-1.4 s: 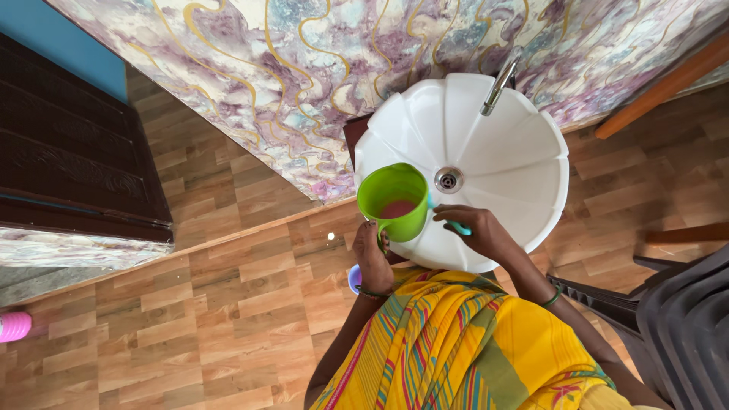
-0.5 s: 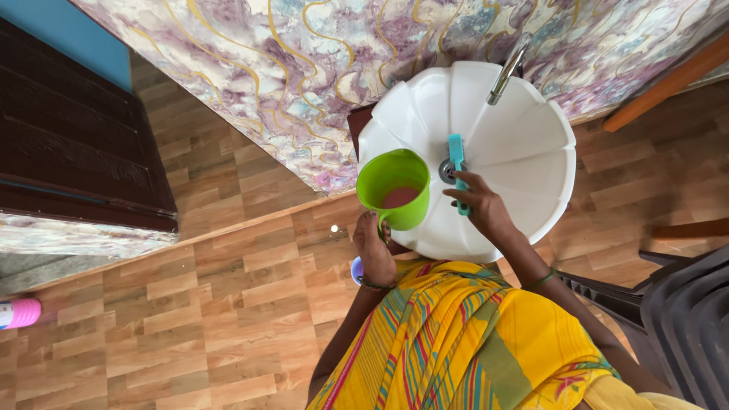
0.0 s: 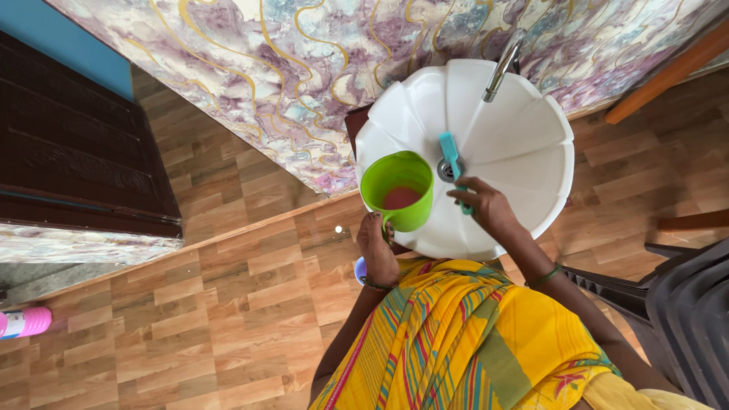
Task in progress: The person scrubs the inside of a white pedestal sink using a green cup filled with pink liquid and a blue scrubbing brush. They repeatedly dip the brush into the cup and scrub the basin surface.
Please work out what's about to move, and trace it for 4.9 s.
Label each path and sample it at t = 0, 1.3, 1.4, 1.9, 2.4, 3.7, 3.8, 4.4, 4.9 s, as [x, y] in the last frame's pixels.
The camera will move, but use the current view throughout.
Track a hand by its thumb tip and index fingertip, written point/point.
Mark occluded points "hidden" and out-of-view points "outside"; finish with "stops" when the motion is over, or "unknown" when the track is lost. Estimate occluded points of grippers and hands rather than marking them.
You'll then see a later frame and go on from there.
green plastic mug: [398, 190] [413, 194] [413, 194] [414, 194] [415, 196] stops
blue scrubbing brush: [457, 171] [482, 220] [487, 230] [484, 232] [483, 234] [472, 203] [476, 208] [493, 223] [490, 219]
left hand: [377, 214]/[386, 214] [391, 212]/[398, 218] [391, 213]/[399, 219] [392, 212]/[399, 217] [392, 215]/[398, 219] [395, 215]/[402, 220] stops
right hand: [461, 202]/[450, 193] [494, 243]/[480, 236] [505, 254]/[485, 245] [503, 252]/[485, 243] [498, 258]/[483, 242] [481, 237]/[471, 222] [485, 240]/[476, 225] [507, 253]/[492, 238] [508, 254]/[489, 237]

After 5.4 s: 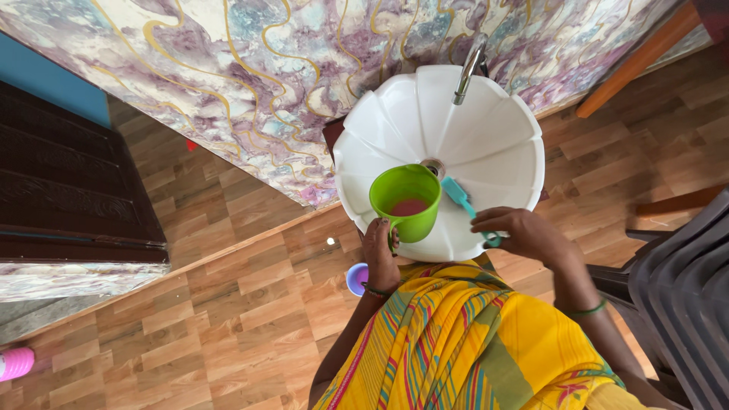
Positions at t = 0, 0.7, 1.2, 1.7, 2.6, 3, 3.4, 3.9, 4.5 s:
green plastic mug: [406, 202] [405, 201] [404, 200] [405, 199] [399, 201] [395, 201] [390, 203] [386, 203] [384, 203]
blue scrubbing brush: [470, 212] [503, 210] [511, 189] [504, 180] [485, 165] [462, 155] [459, 141] [443, 138] [426, 140]
left hand: [385, 220]/[392, 228] [384, 218]/[392, 225] [384, 219]/[391, 225] [384, 217]/[392, 224] [379, 221]/[388, 226] [375, 221]/[383, 228] [372, 223]/[380, 229] stops
right hand: [489, 245]/[473, 228] [535, 241]/[504, 228] [526, 227]/[507, 216] [529, 209]/[509, 200] [506, 185]/[492, 178] [478, 183]/[470, 174] [473, 174]/[461, 163] [460, 168]/[449, 157] [443, 164]/[435, 153]

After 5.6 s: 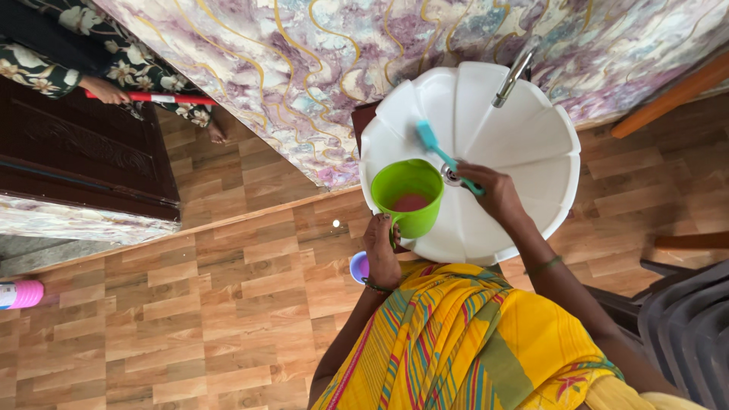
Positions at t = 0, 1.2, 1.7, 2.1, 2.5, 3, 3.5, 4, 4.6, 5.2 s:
green plastic mug: [407, 197] [411, 196] [412, 197] [417, 199] stops
blue scrubbing brush: [448, 159] [478, 233] [487, 237] [481, 229] [476, 216] [474, 213] [477, 217] [477, 222] [485, 229] [499, 230]
right hand: [464, 184]/[458, 169] [493, 247]/[485, 230] [491, 249]/[487, 231] [484, 244]/[483, 227] [478, 239]/[471, 224] [480, 241]/[469, 224] [482, 246]/[471, 228] [485, 252]/[470, 238] [489, 254]/[481, 236] [506, 255]/[497, 235]

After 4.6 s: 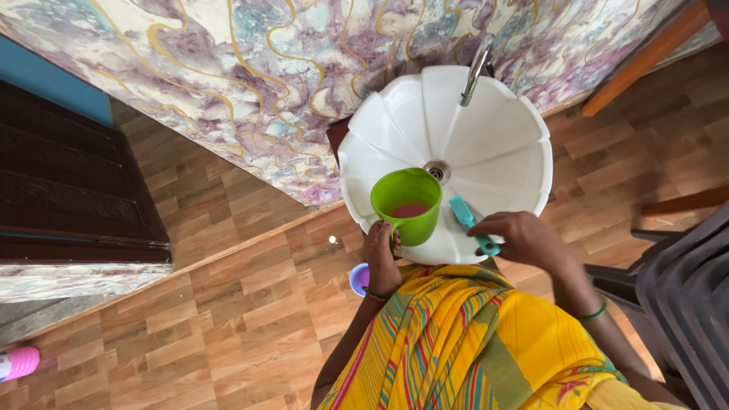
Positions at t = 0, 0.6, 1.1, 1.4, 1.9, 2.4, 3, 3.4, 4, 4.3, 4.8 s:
blue scrubbing brush: [474, 225] [487, 225] [489, 223] [469, 218] [470, 214] [484, 207] [483, 197] [497, 197] [489, 192] [509, 208] [497, 214]
right hand: [481, 249]/[471, 233] [498, 248]/[486, 230] [500, 246]/[488, 230] [487, 239]/[469, 232] [487, 237]/[471, 232] [501, 231]/[482, 223] [501, 225]/[479, 216] [511, 221]/[495, 212] [505, 216]/[486, 206] [536, 233]/[508, 222] [517, 239]/[495, 225]

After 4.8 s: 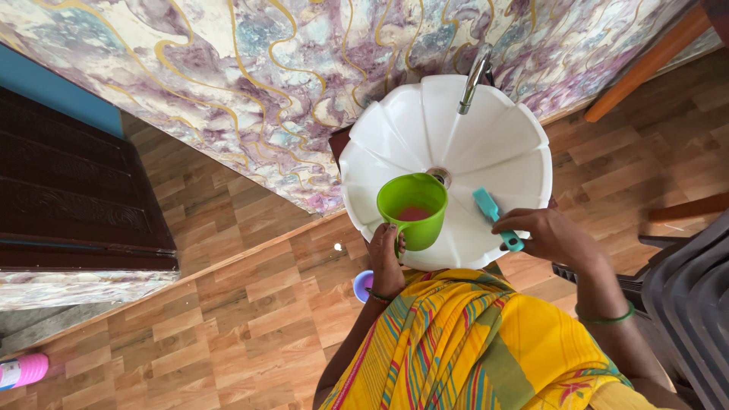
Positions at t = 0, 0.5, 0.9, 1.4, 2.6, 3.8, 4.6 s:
green plastic mug: [412, 211] [411, 210] [408, 210] [408, 210] [394, 208] stops
blue scrubbing brush: [498, 220] [478, 226] [470, 226] [465, 220] [465, 230] [451, 226] [448, 239]
right hand: [518, 244]/[495, 230] [490, 248]/[479, 234] [480, 249]/[469, 236] [473, 242]/[466, 230] [478, 250]/[466, 238] [454, 244]/[445, 234] [462, 259]/[449, 248]

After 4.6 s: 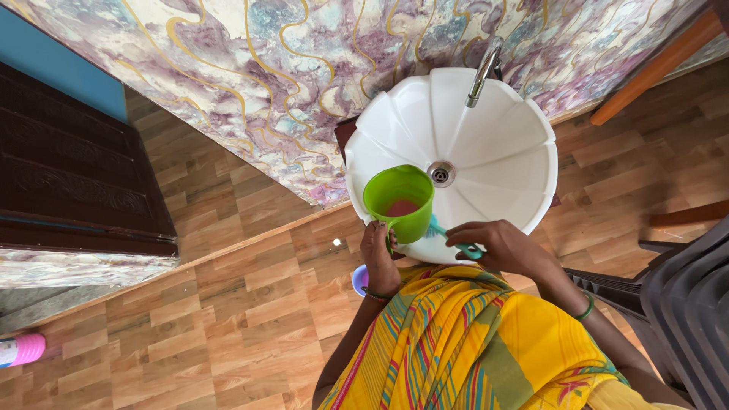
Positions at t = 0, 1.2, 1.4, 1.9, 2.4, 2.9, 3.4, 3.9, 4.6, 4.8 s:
blue scrubbing brush: [451, 236] [457, 215] [461, 238] [461, 229] [470, 224] [475, 229] [472, 227] [472, 219] [491, 232] [476, 221]
right hand: [464, 256]/[452, 244] [477, 243]/[457, 233] [481, 258]/[461, 247] [478, 252]/[460, 239] [481, 249]/[468, 235] [484, 254]/[472, 240] [480, 253]/[468, 238] [484, 247]/[470, 232] [513, 256]/[489, 242] [498, 248]/[475, 235]

